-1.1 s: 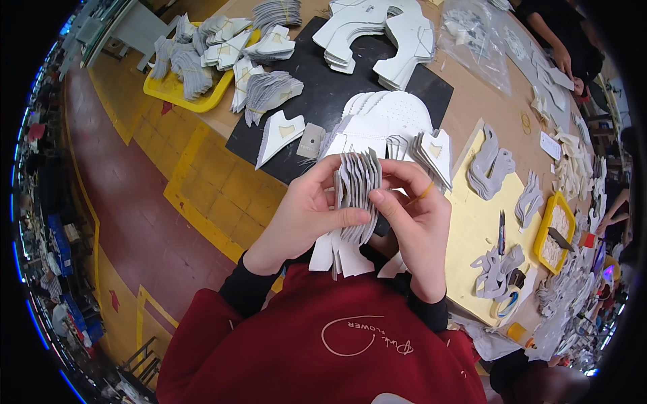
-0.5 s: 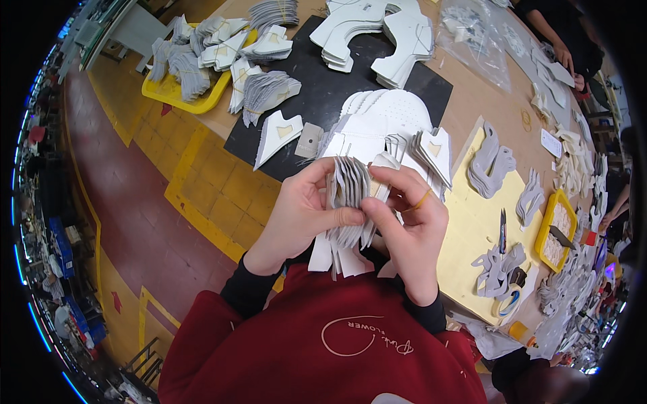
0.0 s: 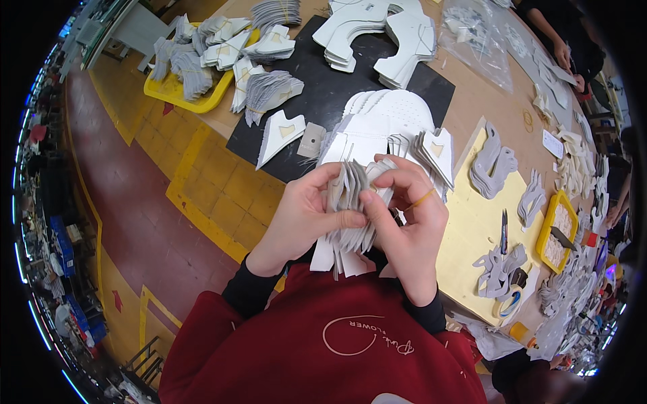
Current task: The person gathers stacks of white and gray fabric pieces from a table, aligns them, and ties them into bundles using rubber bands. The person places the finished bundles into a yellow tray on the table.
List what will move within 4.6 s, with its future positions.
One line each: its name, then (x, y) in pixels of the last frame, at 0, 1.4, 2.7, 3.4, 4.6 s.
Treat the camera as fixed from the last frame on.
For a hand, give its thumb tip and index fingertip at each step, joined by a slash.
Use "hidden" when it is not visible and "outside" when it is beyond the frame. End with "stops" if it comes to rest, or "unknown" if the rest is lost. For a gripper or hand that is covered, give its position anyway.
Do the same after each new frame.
stack of gray and white fabric pieces: (356, 202) (357, 160) (376, 154) (388, 152) (362, 160)
stack of gray and white fabric pieces: (434, 155) (434, 155) (432, 166) (413, 170) hidden
yellow rubber band: (422, 199) (484, 186) (468, 187) (440, 183) (449, 186)
left hand: (364, 218)/(358, 165) (355, 176)/(343, 173) (366, 165)/(350, 142) (383, 175)/(370, 131) (360, 184)/(355, 134)
right hand: (374, 194)/(379, 185) (449, 167)/(466, 142) (429, 176)/(451, 159) (398, 173)/(419, 157) (427, 188)/(435, 136)

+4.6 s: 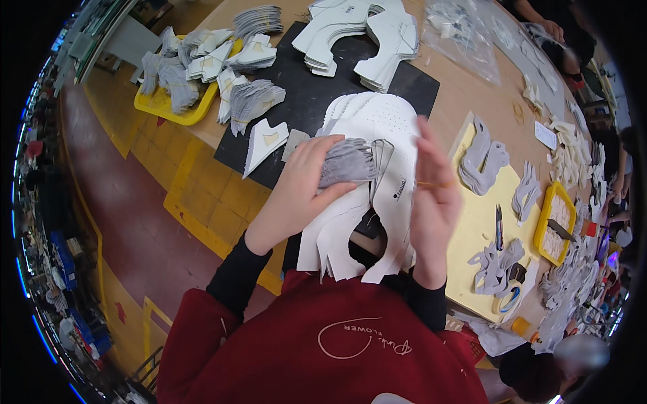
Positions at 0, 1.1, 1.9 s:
stack of gray and white fabric pieces: (347, 164) (384, 172) (387, 260)
yellow rubber band: (435, 185) (336, 252) (408, 230)
left hand: (346, 187)/(339, 137) (389, 194)/(370, 143) (359, 268)/(404, 233)
right hand: (412, 189)/(417, 136) (330, 309)/(294, 294) (401, 209)/(368, 171)

